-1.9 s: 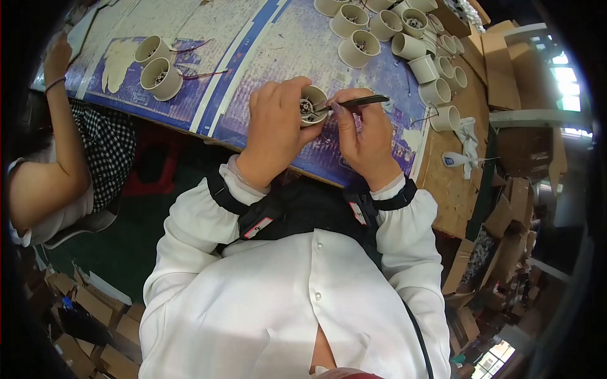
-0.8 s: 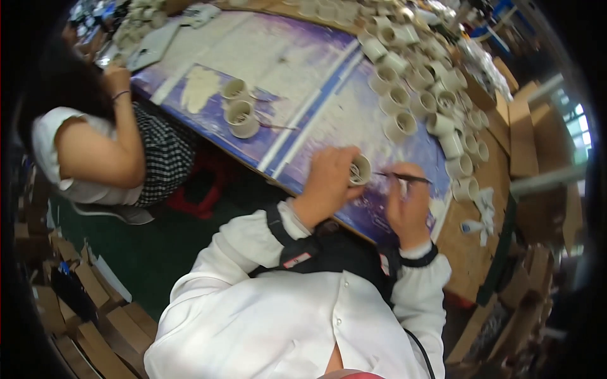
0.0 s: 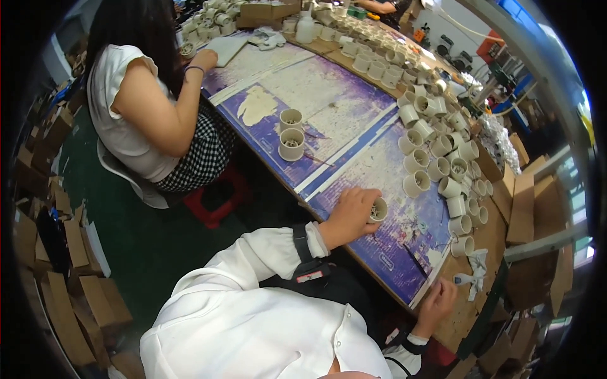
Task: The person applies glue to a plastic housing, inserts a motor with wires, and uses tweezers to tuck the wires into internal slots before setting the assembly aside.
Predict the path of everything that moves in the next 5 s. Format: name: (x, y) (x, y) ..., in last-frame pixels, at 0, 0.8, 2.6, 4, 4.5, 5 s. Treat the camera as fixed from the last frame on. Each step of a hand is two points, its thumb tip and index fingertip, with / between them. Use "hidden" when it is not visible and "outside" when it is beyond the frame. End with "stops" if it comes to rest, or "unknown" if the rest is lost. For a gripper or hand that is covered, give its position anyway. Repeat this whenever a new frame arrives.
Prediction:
small white glue bottle: (464, 279) (460, 276) (402, 260) (411, 256) stops
right hand: (439, 283)/(440, 279) (452, 274)/(457, 273) (397, 265)/(405, 254) (408, 264)/(418, 251) stops

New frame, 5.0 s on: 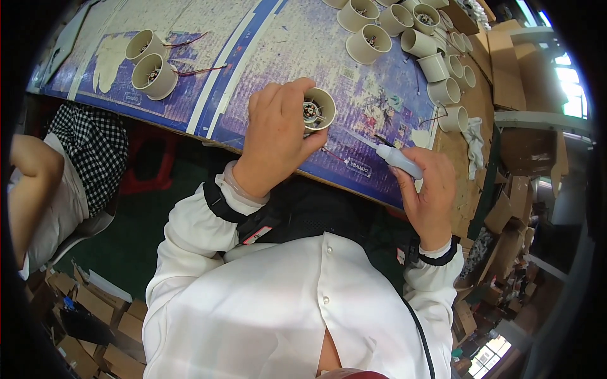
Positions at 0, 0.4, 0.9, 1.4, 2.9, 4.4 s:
cream plastic housing with motor and wires: (317, 109) (316, 109) (313, 109) (182, 42) (194, 48) (194, 48)
cream plastic housing with motor and wires: (369, 44) (369, 44) (369, 44) (369, 44) (315, 114) (324, 111)
small white glue bottle: (398, 160) (399, 159) (454, 160) (451, 163) (462, 174) (462, 174)
left hand: (319, 126)/(315, 87) (319, 126)/(313, 85) (322, 126)/(307, 80) (208, 47)/(175, 22) (319, 135)/(324, 90) (328, 137)/(347, 88)
right hand: (398, 168)/(407, 154) (401, 167)/(410, 153) (455, 171)/(454, 150) (444, 164)/(454, 157) (351, 117)/(351, 106) (353, 120)/(358, 114)

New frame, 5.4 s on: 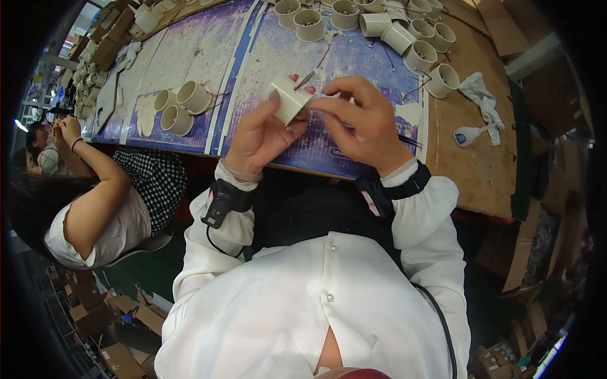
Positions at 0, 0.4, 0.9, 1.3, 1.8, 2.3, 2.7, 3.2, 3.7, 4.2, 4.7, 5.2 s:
cream plastic housing with motor and wires: (289, 99) (282, 114) (294, 116) (299, 122) (294, 111) (293, 113) (304, 119) (284, 105) (304, 104) (296, 97) (296, 107) (298, 107)
left hand: (263, 90)/(296, 79) (304, 133)/(291, 84) (305, 132)/(303, 90) (300, 133)/(305, 98) (304, 133)/(300, 89) (301, 135)/(300, 90) (303, 133)/(307, 96) (300, 123)/(290, 80) (311, 128)/(299, 85) (309, 122)/(296, 82) (312, 120)/(301, 89) (317, 120)/(301, 90)
right hand: (324, 113)/(313, 105) (322, 116)/(316, 106) (324, 112)/(319, 105) (324, 116)/(323, 111) (323, 116)/(321, 107) (323, 118)/(318, 107) (322, 122)/(322, 115) (316, 118)/(315, 109) (326, 122)/(322, 113) (329, 112)/(324, 107) (329, 121)/(325, 118) (327, 125)/(322, 123)

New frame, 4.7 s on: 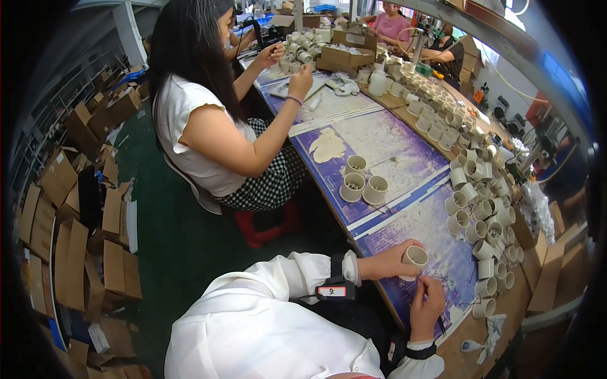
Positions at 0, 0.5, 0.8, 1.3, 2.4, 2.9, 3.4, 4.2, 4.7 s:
cream plastic housing with motor and wires: (414, 261) (413, 261) (411, 260) (412, 257) hidden (397, 256) stops
right hand: (421, 283)/(422, 280) (417, 285)/(418, 281) (414, 287)/(415, 283) (413, 286)/(415, 280) (410, 301)/(411, 297) stops

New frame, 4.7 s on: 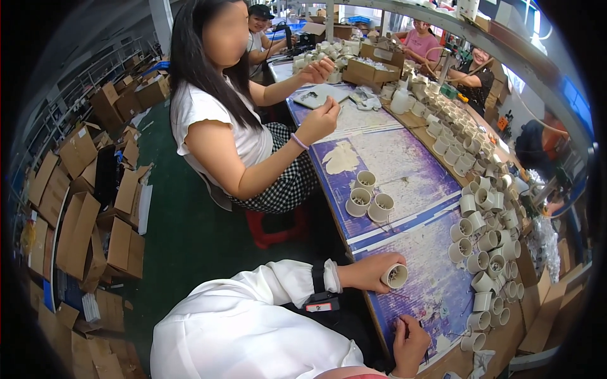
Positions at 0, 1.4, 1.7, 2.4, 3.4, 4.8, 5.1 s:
cream plastic housing with motor and wires: (395, 276) (393, 277) (393, 277) (397, 280) (398, 280) (407, 289) (408, 287)
left hand: (388, 290)/(403, 266) (387, 291)/(402, 267) (388, 291)/(403, 267) (390, 292)/(406, 270) (389, 291)/(406, 267) (399, 303)/(416, 280) (399, 300)/(417, 278)
right hand: (403, 321)/(404, 318) (401, 323)/(403, 319) (402, 322)/(403, 318) (402, 323)/(403, 320) (399, 330)/(401, 326) (408, 345)/(412, 338) (410, 342)/(414, 334)

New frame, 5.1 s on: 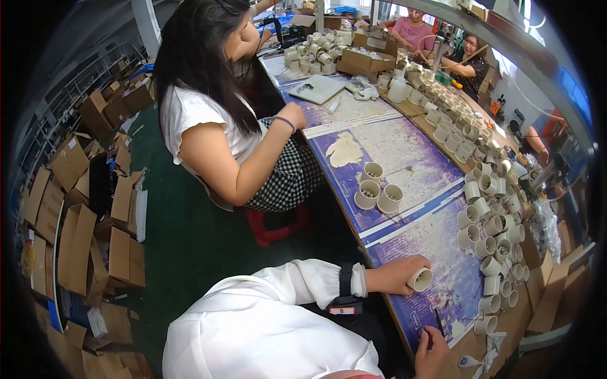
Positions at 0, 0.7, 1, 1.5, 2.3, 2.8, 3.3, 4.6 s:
black tweezers: (439, 324) (439, 324) (439, 324) (448, 329) (463, 301) (443, 282) stops
right hand: (426, 332)/(429, 324) (423, 333)/(428, 324) (424, 341)/(425, 337) (445, 351)/(451, 345) (448, 308)/(453, 300) (426, 283)/(431, 279) (422, 282)/(426, 277) (422, 280)/(425, 277)

